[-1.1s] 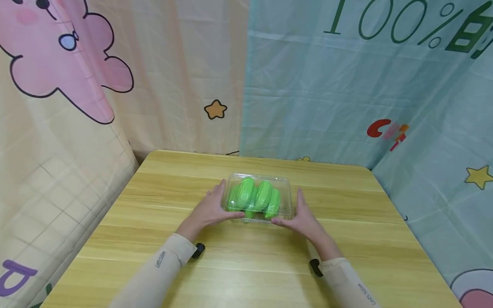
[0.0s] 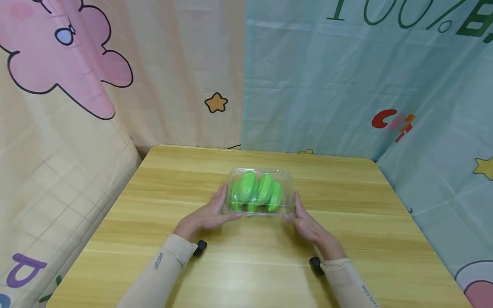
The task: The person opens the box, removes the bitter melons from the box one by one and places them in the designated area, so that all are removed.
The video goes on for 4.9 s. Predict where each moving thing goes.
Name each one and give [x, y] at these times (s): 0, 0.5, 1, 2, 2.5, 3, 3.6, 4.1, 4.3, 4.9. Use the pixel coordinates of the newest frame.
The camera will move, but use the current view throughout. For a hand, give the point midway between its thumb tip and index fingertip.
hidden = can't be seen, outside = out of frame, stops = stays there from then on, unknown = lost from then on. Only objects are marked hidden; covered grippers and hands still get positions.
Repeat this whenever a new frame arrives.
right hand: [290, 204] [291, 204] [291, 204] [292, 203] [290, 203] [286, 199] [281, 201] [281, 196] [281, 194] [284, 191]

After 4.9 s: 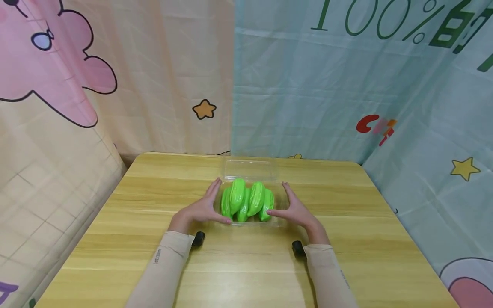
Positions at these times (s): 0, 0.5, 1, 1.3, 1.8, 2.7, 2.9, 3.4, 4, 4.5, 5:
right hand: [274, 196] [277, 190] [275, 184] [267, 185] [261, 188] [256, 193] [256, 194] [256, 195] [258, 195] [259, 194] [262, 191]

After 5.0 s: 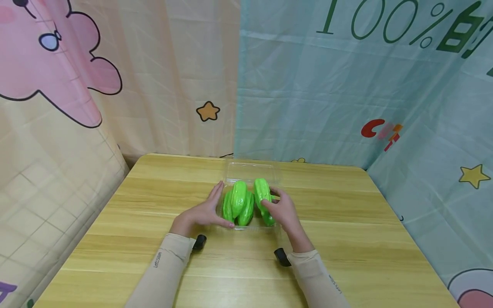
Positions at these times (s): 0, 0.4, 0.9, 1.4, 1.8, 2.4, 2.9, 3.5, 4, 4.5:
green bitter melon: [263, 195] [265, 194] [271, 191] [282, 188] [288, 186] [295, 186] [300, 187] [307, 189] [312, 192] [318, 196]
right hand: [264, 195] [265, 193] [273, 189] [284, 186] [290, 185] [297, 185] [302, 186] [309, 188] [315, 191] [321, 195]

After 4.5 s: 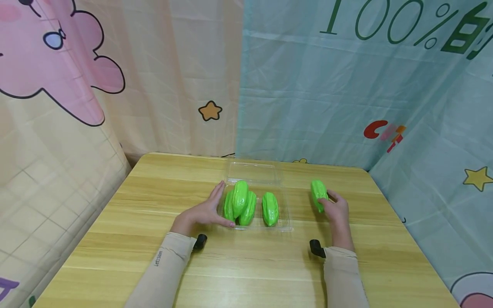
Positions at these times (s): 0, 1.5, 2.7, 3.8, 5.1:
green bitter melon: [320, 197] [332, 203] [334, 204] hidden [334, 204]
right hand: [323, 195] [337, 203] [340, 201] [314, 181] [284, 187]

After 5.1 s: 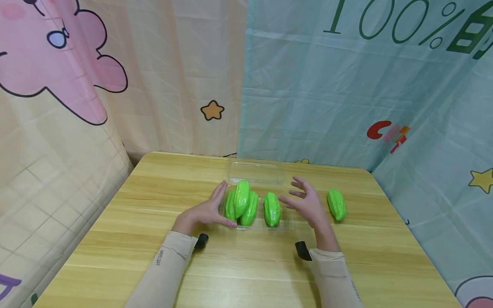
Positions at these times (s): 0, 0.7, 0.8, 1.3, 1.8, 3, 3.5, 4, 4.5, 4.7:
green bitter melon: [272, 210] [272, 210] [272, 210] [272, 210] [270, 207] [266, 208] [265, 208] [266, 206] [267, 202] [269, 199]
right hand: [286, 187] [277, 193] [276, 194] [269, 199] [267, 205] [264, 210] [263, 210] [265, 209] [267, 205] [268, 201]

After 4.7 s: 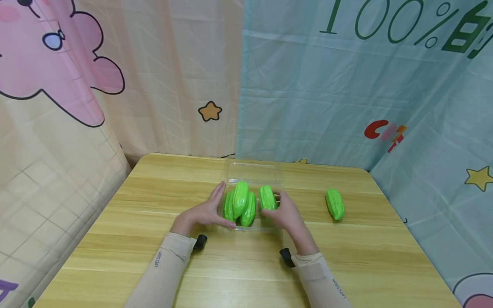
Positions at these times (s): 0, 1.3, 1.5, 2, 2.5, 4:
green bitter melon: [267, 199] [297, 187] [301, 188] [308, 193] [314, 195] [317, 202]
right hand: [267, 202] [298, 188] [302, 189] [309, 193] [314, 197] [318, 204]

